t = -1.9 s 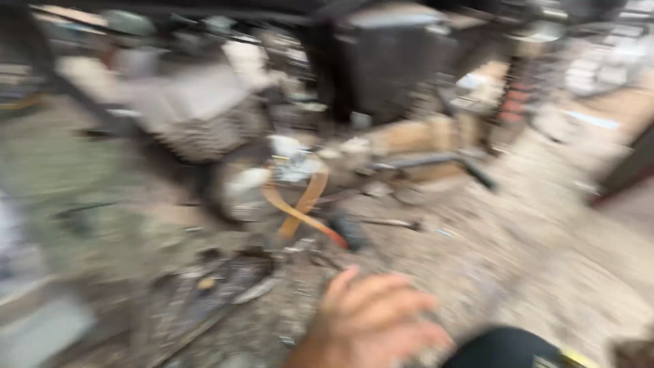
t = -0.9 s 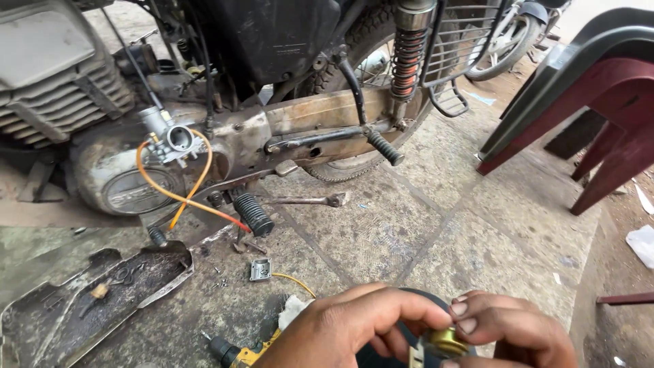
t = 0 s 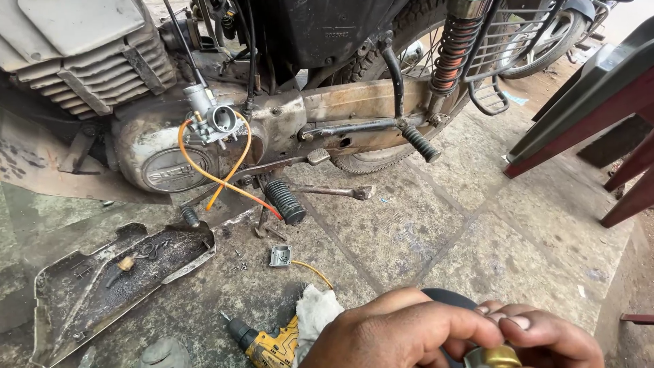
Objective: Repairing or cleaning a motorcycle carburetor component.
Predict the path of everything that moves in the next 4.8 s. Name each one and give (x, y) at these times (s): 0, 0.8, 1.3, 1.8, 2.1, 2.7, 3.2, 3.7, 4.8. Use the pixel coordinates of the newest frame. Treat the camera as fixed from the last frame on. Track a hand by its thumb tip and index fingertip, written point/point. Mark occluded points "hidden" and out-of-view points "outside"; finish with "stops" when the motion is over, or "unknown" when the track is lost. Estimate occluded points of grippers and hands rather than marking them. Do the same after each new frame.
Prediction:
brass twin carburetor float: (495, 359) (481, 353) (464, 346) (459, 346) (444, 329) (430, 319) (424, 318) (422, 327) (423, 336)
left hand: (473, 367)/(490, 331) (466, 360)/(479, 326) (447, 353)/(462, 323) (425, 343)/(418, 323) (420, 331)/(412, 316) (414, 334)/(395, 333) (408, 329)/(387, 332) (405, 342)/(389, 341) (404, 340)/(385, 345)
right hand: (529, 346)/(522, 324) (536, 345)/(513, 325) (498, 338)/(490, 322) (454, 354)/(436, 343) (438, 337)/(421, 313) (431, 319)/(397, 304) (422, 319)/(391, 301) (413, 337)/(398, 328) (416, 337)/(404, 337)

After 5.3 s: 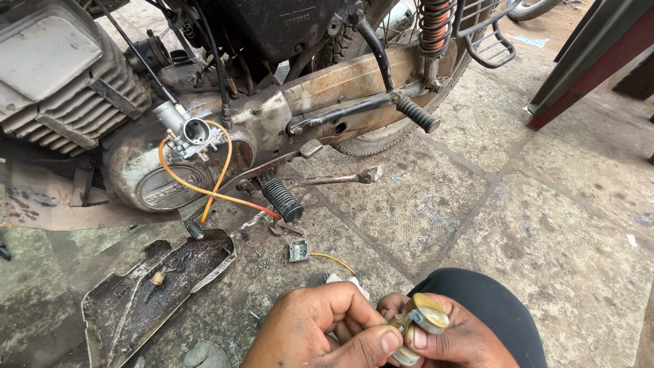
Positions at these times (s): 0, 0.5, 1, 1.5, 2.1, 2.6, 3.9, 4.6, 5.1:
brass twin carburetor float: (420, 324) (421, 332) (420, 327) (423, 325) (422, 322) (416, 319) (405, 354) (393, 352) (368, 337)
left hand: (389, 335)/(374, 339) (390, 345)/(377, 346) (390, 344)/(379, 344) (390, 340)/(380, 342) (394, 341)/(377, 346) (389, 334)/(373, 338) (385, 356)/(395, 318) (384, 355)/(396, 325) (355, 335)/(367, 319)
right hand: (414, 324)/(391, 309) (414, 341)/(406, 328) (418, 331)/(396, 317) (410, 330)/(401, 324) (410, 328)/(400, 322) (404, 320)/(390, 309) (409, 348)/(414, 332) outside/(408, 348) (384, 322)/(385, 313)

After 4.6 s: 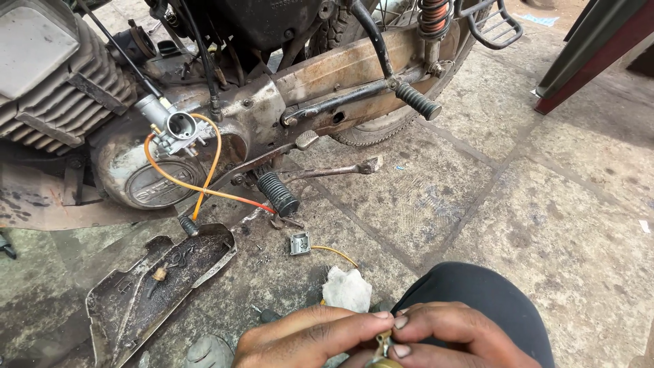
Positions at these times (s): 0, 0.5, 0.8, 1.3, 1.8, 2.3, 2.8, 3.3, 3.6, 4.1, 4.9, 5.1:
brass twin carburetor float: (385, 354) (361, 337) (360, 319) (358, 319) (365, 310) (361, 275) (353, 267) (351, 269) (352, 268) (355, 267) (344, 252) (338, 242)
left hand: (375, 359)/(387, 327) (348, 334)/(361, 317) (342, 322)/(354, 308) (338, 321)/(348, 307) (335, 314)/(341, 295) (328, 302)/(329, 288) (325, 306)/(332, 296) (322, 306)/(329, 295) (323, 306)/(329, 296) (327, 307)/(331, 297) (327, 299)/(333, 278) (328, 293)/(330, 273)
right hand: outside/(402, 348) (378, 321)/(379, 311) (368, 311)/(369, 297) (355, 312)/(365, 293) (362, 304)/(357, 287) (374, 303)/(370, 242) (371, 308)/(364, 280) (360, 309)/(354, 285) (360, 310)/(355, 284) (359, 303)/(360, 287) (356, 293)/(356, 266) (350, 295)/(350, 274)

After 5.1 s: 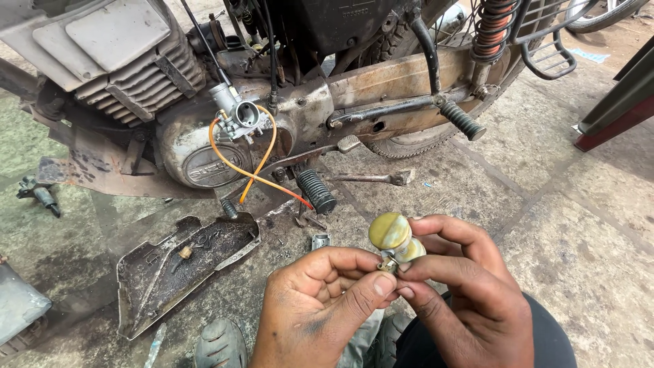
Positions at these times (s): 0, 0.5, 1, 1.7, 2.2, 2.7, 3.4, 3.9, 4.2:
brass twin carburetor float: (394, 239) (392, 241) (400, 250) (413, 255) (402, 267) (391, 264) (385, 260) (395, 263) (398, 265)
left hand: (381, 284)/(380, 268) (388, 288)/(385, 269) (408, 294)/(397, 265) (416, 301)/(393, 280) (412, 307)/(407, 276) (407, 304)/(402, 261) (385, 303)/(386, 264) (411, 302)/(401, 266) (411, 302)/(400, 270)
right hand: (402, 289)/(405, 269) (404, 283)/(405, 266) (410, 285)/(414, 269) (421, 286)/(423, 280) (421, 292)/(419, 287) (407, 289)/(410, 280) (409, 292)/(413, 287) (404, 293)/(412, 278) (398, 291)/(404, 269)

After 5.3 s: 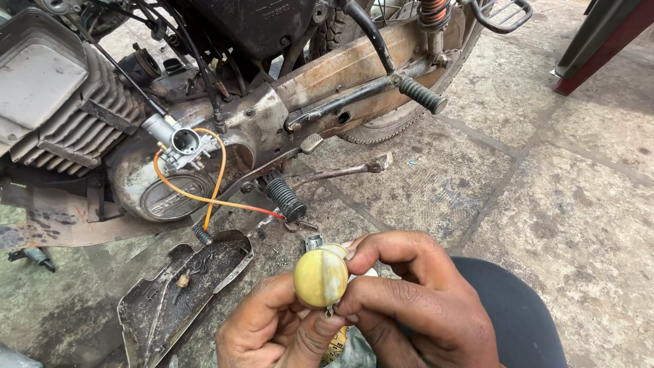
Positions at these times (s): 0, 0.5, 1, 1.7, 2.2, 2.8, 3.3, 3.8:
brass twin carburetor float: (322, 277) (331, 271) (340, 255) (333, 280) (361, 263) (365, 296) (362, 324) (234, 315)
left hand: (332, 316)/(320, 272) (336, 312)/(325, 275) (312, 285)/(320, 263) (322, 306)/(330, 281) (328, 304)/(341, 275) (322, 311)/(334, 285) (312, 351)/(335, 303) (201, 326)/(228, 286)
right hand: (337, 312)/(341, 304) (342, 308)/(349, 300) (357, 293)/(355, 224) (350, 324)/(339, 262) (393, 290)/(381, 237) (374, 314)/(376, 262) (384, 338)/(384, 325) (283, 333)/(271, 279)

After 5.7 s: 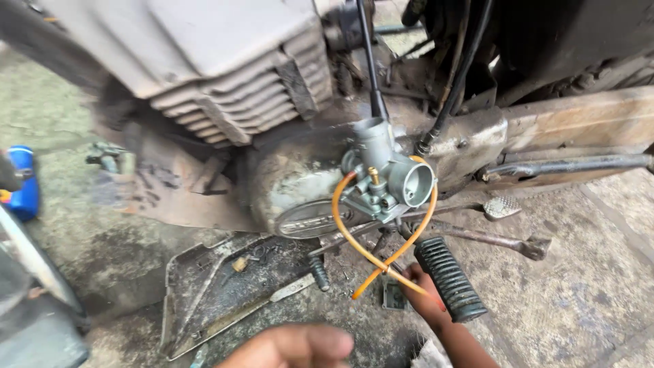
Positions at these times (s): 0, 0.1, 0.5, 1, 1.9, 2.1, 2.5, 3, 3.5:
right hand: (399, 280)/(404, 278) (411, 295)/(414, 294) outside outside outside outside outside outside outside

